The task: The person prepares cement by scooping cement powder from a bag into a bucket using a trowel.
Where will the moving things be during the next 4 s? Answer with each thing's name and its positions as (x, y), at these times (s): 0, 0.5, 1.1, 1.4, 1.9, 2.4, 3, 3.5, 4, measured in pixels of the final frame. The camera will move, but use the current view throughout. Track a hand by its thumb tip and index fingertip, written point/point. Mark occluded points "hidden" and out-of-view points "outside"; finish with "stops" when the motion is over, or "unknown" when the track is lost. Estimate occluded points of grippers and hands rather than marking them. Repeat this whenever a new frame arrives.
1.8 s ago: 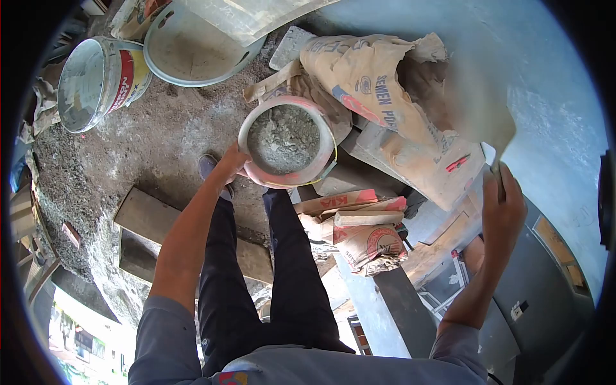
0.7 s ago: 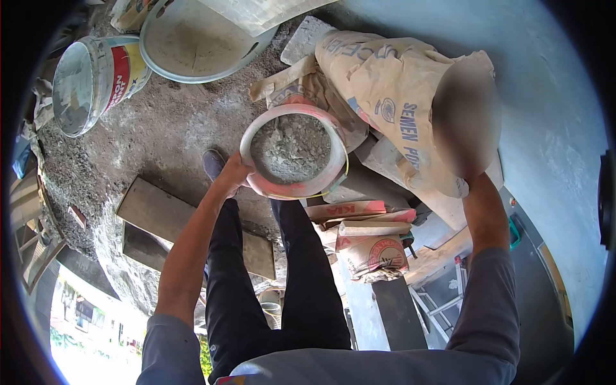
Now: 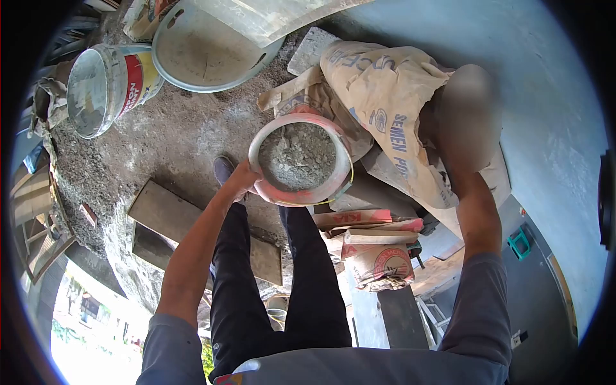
cement trowel: hidden hidden (464, 126) (485, 170) (450, 244) (309, 175) (323, 185) hidden hidden
right hand: (401, 114)/(406, 114) (420, 114)/(416, 115) (477, 158)/(471, 155) (500, 202)/(493, 197) (461, 276)/(457, 270) (326, 205)/(333, 207) (340, 239)/(350, 225) (488, 202)/(492, 194) (423, 105)/(431, 103)

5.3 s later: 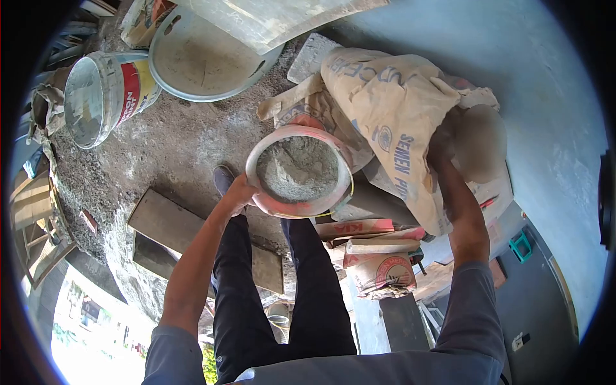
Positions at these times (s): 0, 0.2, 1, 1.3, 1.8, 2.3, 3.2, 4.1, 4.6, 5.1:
pink bucket with yellow handle: (298, 171) (298, 171) (299, 172) (298, 172) (297, 176) (292, 179) (297, 178) (297, 176) (295, 176) (286, 180)
cement trowel: hidden hidden (472, 161) (506, 215) (371, 250) (292, 201) (323, 213) (488, 195) (480, 203) (480, 203)
left hand: (259, 191)/(261, 177) (258, 190)/(259, 175) (259, 190)/(258, 177) (259, 190)/(260, 177) (255, 194)/(257, 178) (250, 197)/(257, 180) (249, 196)/(256, 180) (251, 197)/(255, 180) (251, 194)/(253, 180) (253, 186)/(248, 172)
right hand: (405, 126)/(407, 127) (406, 123)/(407, 126) (485, 188)/(480, 191) (506, 248)/(500, 252) (394, 270)/(392, 275) (309, 220)/(316, 222) (328, 240)/(336, 234) (485, 201)/(482, 201) (350, 203)/(351, 201) (338, 211)/(336, 222)

